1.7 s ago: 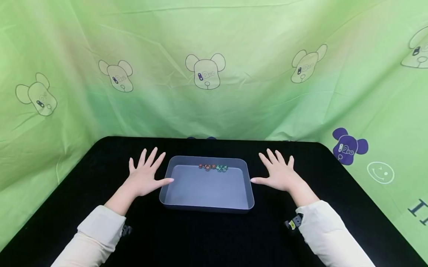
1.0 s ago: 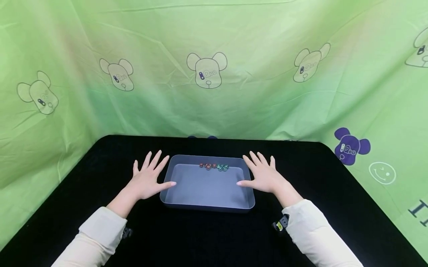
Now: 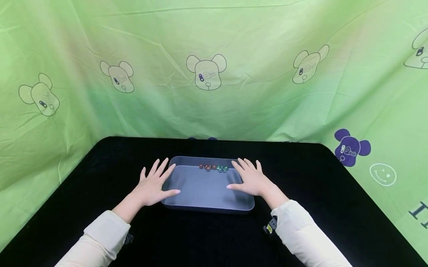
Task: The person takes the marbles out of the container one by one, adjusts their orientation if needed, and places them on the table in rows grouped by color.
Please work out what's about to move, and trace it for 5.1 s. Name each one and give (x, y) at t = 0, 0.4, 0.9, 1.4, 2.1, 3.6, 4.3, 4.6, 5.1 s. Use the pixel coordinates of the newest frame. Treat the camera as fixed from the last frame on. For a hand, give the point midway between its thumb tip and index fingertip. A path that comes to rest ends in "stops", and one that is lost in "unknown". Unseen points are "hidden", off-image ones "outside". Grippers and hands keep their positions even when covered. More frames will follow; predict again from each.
right hand: (241, 173) (238, 174) (235, 174) (234, 172) stops

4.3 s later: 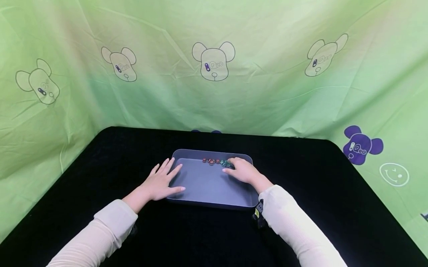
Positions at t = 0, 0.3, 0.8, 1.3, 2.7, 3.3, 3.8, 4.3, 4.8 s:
green glass marble: (229, 165) (229, 165) (229, 165) (229, 165) (229, 165) (229, 164) (232, 163) (239, 161) (247, 159)
right hand: (237, 164) (238, 166) (240, 165) (239, 165) (239, 167) (240, 166) (243, 164) (249, 161) (258, 159)

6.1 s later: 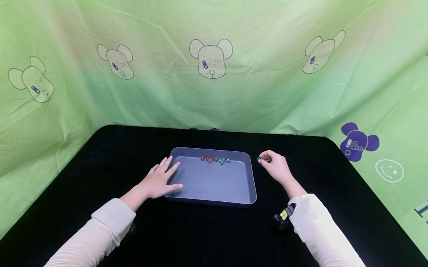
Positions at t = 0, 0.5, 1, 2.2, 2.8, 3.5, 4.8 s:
green glass marble: (259, 158) (260, 160) (261, 162) (258, 164) stops
right hand: (271, 159) (273, 161) (273, 163) (270, 165) stops

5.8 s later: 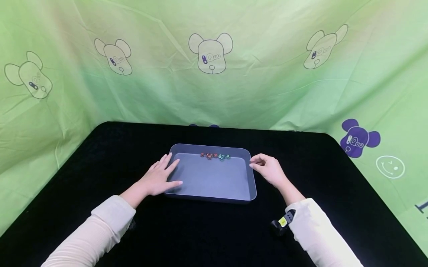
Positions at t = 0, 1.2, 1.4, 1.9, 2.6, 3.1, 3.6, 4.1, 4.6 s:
right hand: (261, 163) (246, 162) (244, 162) (239, 161) (236, 160) (236, 160) (235, 159) (234, 159) (232, 157)

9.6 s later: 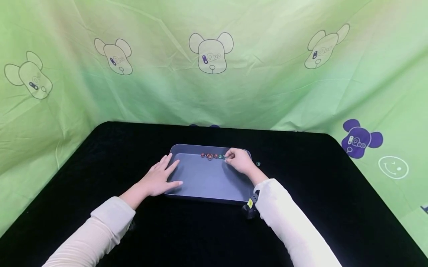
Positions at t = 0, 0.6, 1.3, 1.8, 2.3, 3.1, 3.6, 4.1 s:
green glass marble: (225, 158) (231, 156) (237, 157) (249, 157) (257, 158) (270, 162) stops
right hand: (237, 159) (242, 157) (248, 158) (260, 157) (269, 158) (282, 163) stops

